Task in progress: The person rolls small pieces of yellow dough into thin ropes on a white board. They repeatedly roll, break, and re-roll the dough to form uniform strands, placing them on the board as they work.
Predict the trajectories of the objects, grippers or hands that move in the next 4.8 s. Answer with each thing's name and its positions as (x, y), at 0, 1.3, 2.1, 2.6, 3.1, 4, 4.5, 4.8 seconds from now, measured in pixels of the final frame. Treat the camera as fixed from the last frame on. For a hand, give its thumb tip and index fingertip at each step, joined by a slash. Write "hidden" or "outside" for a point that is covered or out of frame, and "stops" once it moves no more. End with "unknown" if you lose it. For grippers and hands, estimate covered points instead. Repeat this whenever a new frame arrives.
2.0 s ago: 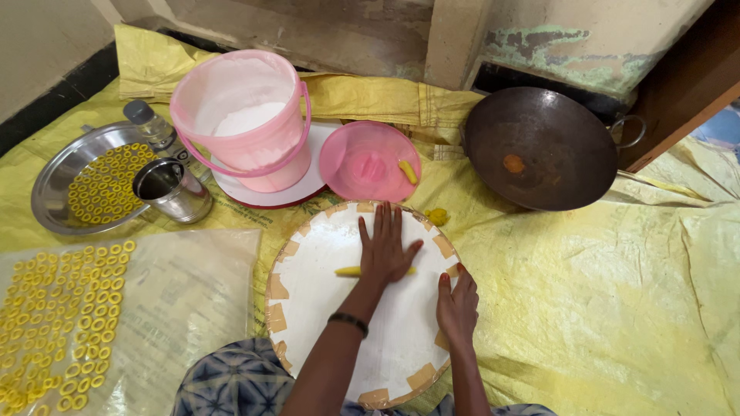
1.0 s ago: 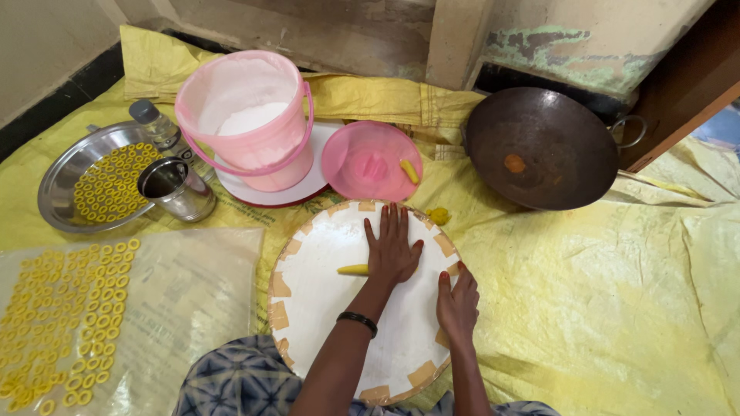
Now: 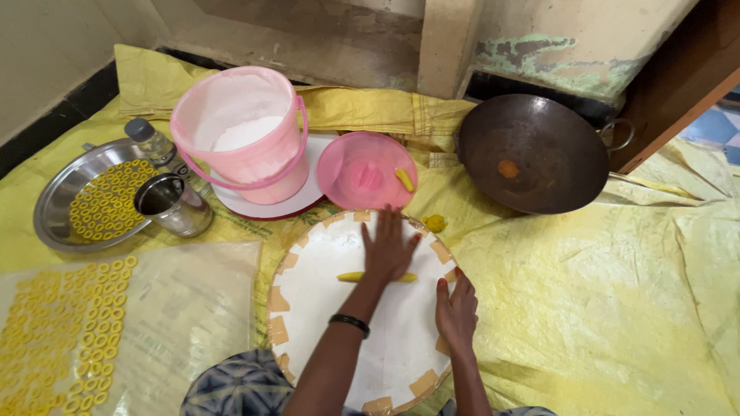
yellow dough rope: (377, 277) (379, 295) (386, 323) (395, 327) (406, 318) (359, 322) (359, 322) (351, 335)
short yellow dough piece: hidden hidden hidden hidden hidden (397, 276) (389, 204) (392, 194)
left hand: (418, 235)/(396, 207) (410, 289)/(389, 252) (383, 328)/(379, 318) (391, 316)/(390, 328) (392, 311)/(390, 323) (400, 281)/(403, 279) (384, 199)/(369, 183) (396, 313)/(374, 278)
right hand: (441, 282)/(458, 270) (443, 280)/(459, 270) (389, 327)/(388, 306) (392, 334)/(389, 316) (400, 319)/(398, 308) (430, 285)/(426, 262) (432, 283)/(425, 274) (442, 295)/(458, 281)

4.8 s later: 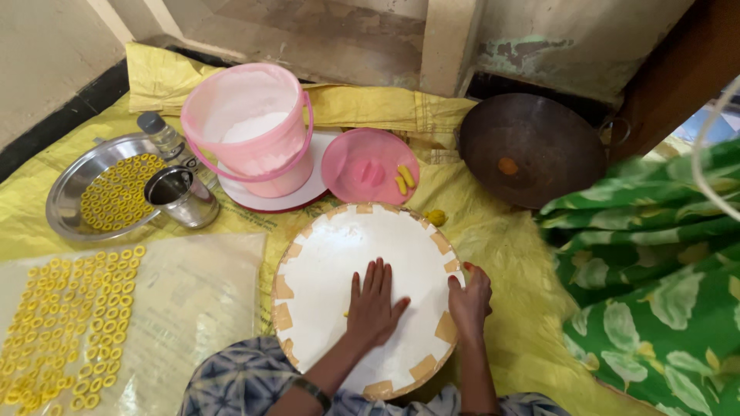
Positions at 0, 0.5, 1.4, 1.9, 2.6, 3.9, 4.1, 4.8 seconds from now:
yellow dough rope: (365, 313) (368, 296) (369, 318) (375, 270) (376, 304) (378, 271) (378, 289) (379, 276)
left hand: (408, 297)/(386, 263) (416, 274)/(392, 238) (421, 336)/(400, 290) (427, 239)/(401, 203) (424, 310)/(403, 268) (438, 239)/(412, 205) (440, 278)/(420, 240) (435, 241)/(413, 211)

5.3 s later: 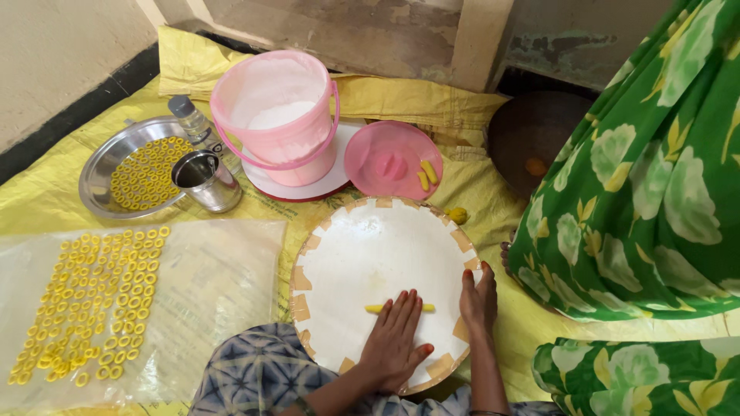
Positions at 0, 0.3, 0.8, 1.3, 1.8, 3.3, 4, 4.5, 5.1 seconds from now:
yellow dough rope: (400, 309) (394, 276) (394, 269) (394, 302) (390, 255) (378, 301) (385, 260) (375, 310) (389, 270)
left hand: (430, 345)/(414, 299) (423, 269)/(403, 233) (424, 262)/(400, 226) (419, 314)/(394, 274) (411, 225)/(385, 192) (403, 321)/(390, 277) (445, 231)/(420, 199) (427, 346)/(414, 302) (452, 249)/(429, 216)

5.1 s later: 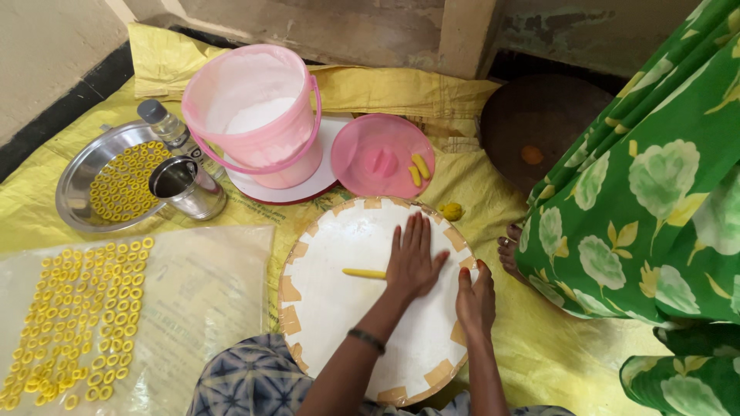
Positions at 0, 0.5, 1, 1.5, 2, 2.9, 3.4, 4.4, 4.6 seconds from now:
yellow dough rope: (383, 275) (383, 312) (378, 312) (375, 309) (366, 324) (329, 354) (349, 328) (382, 304) (390, 285)
thin yellow dough strand: hidden hidden hidden hidden (407, 316) (364, 220) (369, 213) stops
left hand: (448, 251)/(423, 216) (399, 325)/(396, 284) (375, 314)/(374, 303) (381, 306)/(382, 313) (368, 303)/(378, 317) (327, 343)/(341, 334) (343, 318)/(348, 305) (418, 311)/(395, 271) (430, 279)/(407, 239)
right hand: (465, 270)/(480, 261) (461, 270)/(487, 255) (382, 322)/(383, 309) (385, 314)/(385, 304) (409, 295)/(402, 290) (379, 221)/(370, 215) (375, 295)/(374, 290) (471, 275)/(489, 263) (479, 279)/(488, 278)

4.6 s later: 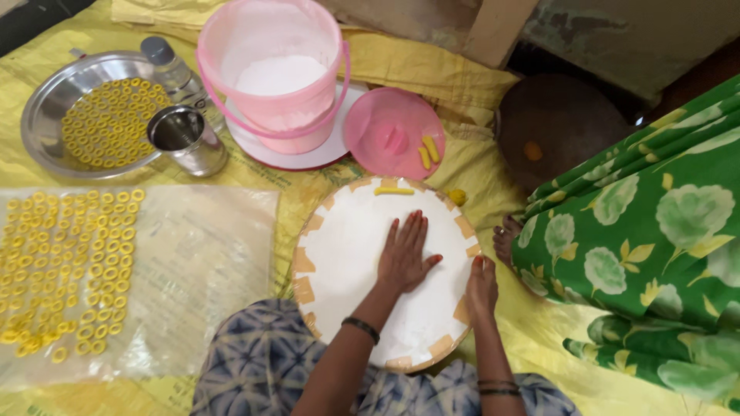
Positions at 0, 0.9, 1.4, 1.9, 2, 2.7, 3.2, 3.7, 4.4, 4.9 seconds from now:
yellow dough rope: (402, 259) (395, 286) (393, 285) (390, 285) (391, 273) (384, 279) (389, 247) (383, 269) (384, 237) (382, 279)
left hand: (441, 256)/(422, 217) (427, 304)/(410, 258) (433, 236)/(416, 195) (415, 313)/(397, 268) (419, 278)/(397, 236) (411, 296)/(393, 252) (414, 227)/(392, 188) (411, 272)/(390, 231) (408, 207)/(386, 168) (405, 295)/(389, 253)

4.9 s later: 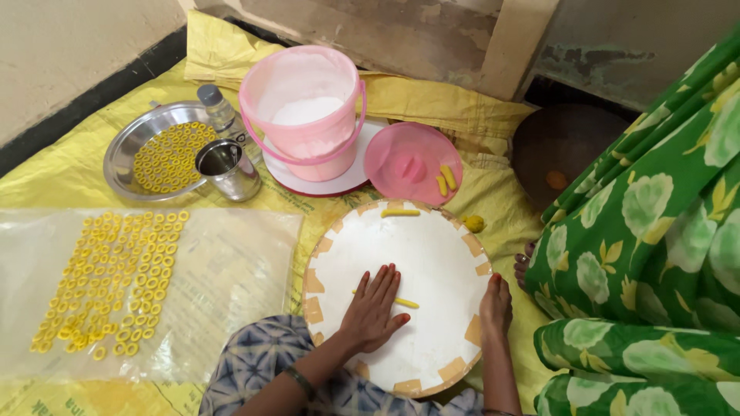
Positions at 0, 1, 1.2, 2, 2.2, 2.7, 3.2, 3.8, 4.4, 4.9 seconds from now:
yellow dough rope: (386, 298) (389, 299) (392, 293) (396, 302) (396, 301) (409, 277) (402, 310) (411, 280) (411, 292) (408, 289)
left hand: (408, 315)/(395, 273) (443, 330)/(420, 284) (442, 326)/(429, 278) (449, 344)/(437, 296) (450, 343)/(439, 293) (438, 259)/(423, 218) (421, 331)/(406, 283) (442, 267)/(425, 226) (429, 283)/(411, 240) (427, 277)/(416, 236)

